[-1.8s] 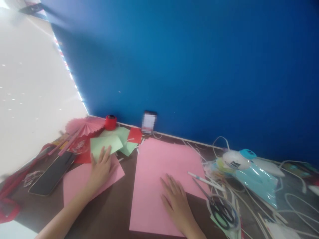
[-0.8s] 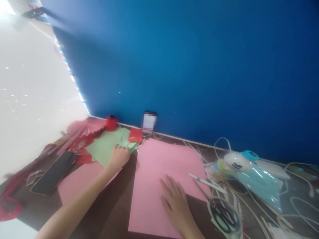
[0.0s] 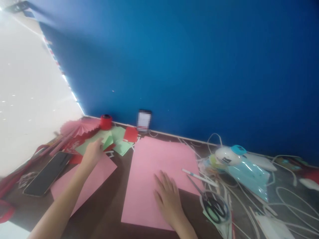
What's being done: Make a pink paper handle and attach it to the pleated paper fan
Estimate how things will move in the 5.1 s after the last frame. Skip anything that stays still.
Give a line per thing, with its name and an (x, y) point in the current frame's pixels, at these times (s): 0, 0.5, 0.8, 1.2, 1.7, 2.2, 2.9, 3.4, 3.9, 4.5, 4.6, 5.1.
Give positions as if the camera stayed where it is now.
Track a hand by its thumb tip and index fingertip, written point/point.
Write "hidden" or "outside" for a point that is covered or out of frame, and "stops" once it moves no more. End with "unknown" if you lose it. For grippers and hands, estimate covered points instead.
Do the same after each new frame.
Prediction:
light green paper square: (100, 142) (126, 152) (139, 166) (140, 164) (147, 161) (148, 159) (148, 159) (148, 160) (148, 159) (148, 161) (149, 161) (151, 163)
light green paper sheet: (90, 144) (100, 144) stops
large pink paper sheet: (150, 183) (150, 183) (150, 183) (150, 183) (150, 183) (150, 183) (150, 183) (150, 183) (150, 183) (150, 183) (156, 181) (162, 181)
left hand: (99, 146)/(103, 142) (131, 171)/(139, 163) (140, 179)/(146, 168) (135, 176)/(140, 174) (136, 173)/(140, 174) (136, 167)/(133, 170) (135, 167)/(132, 170) (135, 166)/(132, 170) (137, 173)/(136, 174) (132, 169)/(141, 166) (133, 173)/(142, 171) (132, 169)/(141, 161)
right hand: (157, 189)/(154, 175) (158, 188)/(157, 171) (163, 174)/(158, 166) (153, 181)/(149, 177) (162, 179)/(158, 176) (162, 175)/(161, 176) (161, 173)/(162, 177) (161, 173)/(162, 177) (163, 175)/(161, 176) (163, 175)/(161, 172) (164, 173)/(162, 168) (159, 177)/(156, 170)

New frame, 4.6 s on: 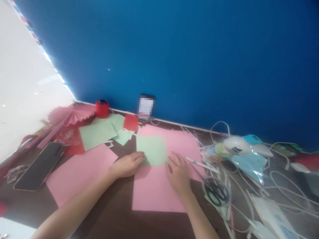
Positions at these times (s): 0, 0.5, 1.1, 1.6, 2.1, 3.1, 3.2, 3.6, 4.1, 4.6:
large pink paper sheet: (159, 170) (166, 170) stops
left hand: (135, 163)/(145, 160) (134, 158)/(144, 150) (138, 160)/(142, 155) (138, 161)/(141, 155) (139, 160)/(144, 156) (138, 157)/(142, 158) (138, 157)/(141, 159) (138, 154)/(136, 157) (138, 153)/(136, 156) (139, 157)/(145, 157)
right hand: (168, 162)/(166, 157) (163, 166)/(159, 159) (168, 169)/(163, 164) (169, 168)/(165, 165) (170, 167)/(166, 164) (167, 167)/(163, 164) (167, 167)/(163, 164) (166, 162)/(165, 162) (165, 161)/(167, 166) (164, 161)/(165, 164)

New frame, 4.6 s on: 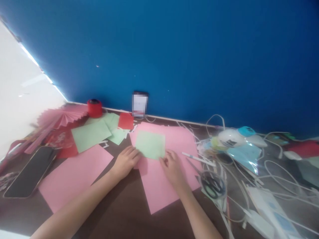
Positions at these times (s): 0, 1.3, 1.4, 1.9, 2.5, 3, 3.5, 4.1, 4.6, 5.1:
left hand: (135, 156)/(141, 155) (136, 162)/(141, 154) (134, 160)/(139, 155) (136, 156)/(139, 155) (138, 152)/(136, 153) (136, 148)/(134, 151) (135, 157)/(144, 155) (132, 157)/(142, 153) (137, 155)/(140, 150) (137, 148)/(138, 146)
right hand: (161, 158)/(162, 161) (164, 173)/(162, 161) (165, 171)/(162, 161) (162, 164)/(160, 167) (157, 158)/(156, 162) (154, 151)/(156, 153) (154, 154)/(152, 152) (163, 168)/(160, 157) (161, 158)/(158, 162) (156, 151)/(159, 154)

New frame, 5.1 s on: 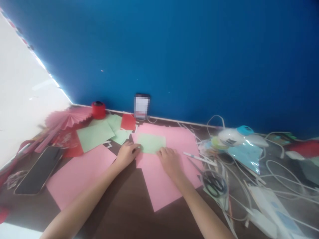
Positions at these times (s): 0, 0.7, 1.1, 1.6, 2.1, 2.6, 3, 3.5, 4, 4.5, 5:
light green paper square: (152, 143) (151, 144) (151, 144) (151, 144) (153, 150) (155, 158) (153, 173) (152, 164) (149, 174) (154, 176) (155, 173)
left hand: (139, 148)/(140, 146) (141, 166)/(146, 152) (141, 163)/(146, 151) (141, 153)/(141, 156) (147, 155)/(146, 158) (152, 159)/(148, 162) (150, 162)/(147, 166) (138, 156)/(139, 161) (141, 164)/(146, 167) (142, 164)/(147, 165) (134, 158)/(139, 153)
right hand: (158, 151)/(160, 154) (148, 163)/(145, 152) (160, 165)/(158, 154) (155, 157)/(154, 158) (159, 157)/(156, 162) (160, 162)/(159, 166) (166, 167)/(166, 173) (166, 161)/(162, 153) (159, 164)/(159, 169) (167, 167)/(167, 171) (175, 166)/(173, 170)

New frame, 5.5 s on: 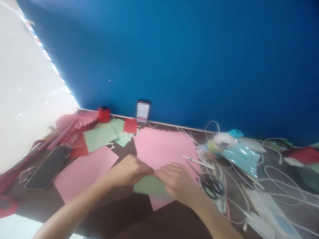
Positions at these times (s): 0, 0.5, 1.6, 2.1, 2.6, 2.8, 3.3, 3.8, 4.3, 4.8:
light green paper square: (152, 185) (156, 178) (142, 158) (152, 161) (147, 162) (147, 162) (147, 162) (149, 162) (146, 159) (144, 158)
left hand: (147, 172)/(152, 176) (146, 169)/(152, 169) (147, 177)/(155, 174) (142, 166)/(140, 149) unknown
right hand: (160, 173)/(157, 179) (171, 171)/(163, 173) (154, 161)/(153, 155) (158, 161)/(160, 153) (160, 161)/(162, 153) (161, 161)/(162, 156) (159, 162)/(160, 157) (165, 160)/(166, 159) (159, 163)/(161, 156) (161, 164)/(160, 157)

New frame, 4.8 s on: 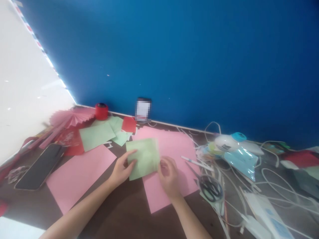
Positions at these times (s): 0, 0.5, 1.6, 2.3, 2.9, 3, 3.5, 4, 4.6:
light green paper square: (143, 159) (142, 157) (148, 165) (144, 159) (136, 150) (135, 148) (134, 144) (137, 148) (137, 148)
black-handled scissors: (203, 181) (203, 181) (203, 181) (190, 175) (180, 171) (178, 170) (162, 177) (161, 167) (162, 167)
left hand: (134, 160)/(136, 151) (133, 157)/(133, 149) (136, 163)/(139, 154) (134, 160)/(135, 150) (130, 153)/(126, 143) (129, 151)/(124, 141) (127, 148)/(122, 139) (130, 152)/(126, 141) (131, 152)/(126, 142)
right hand: (160, 165)/(159, 158) (156, 169)/(157, 157) (164, 160)/(164, 154) (186, 166)/(181, 161) unknown

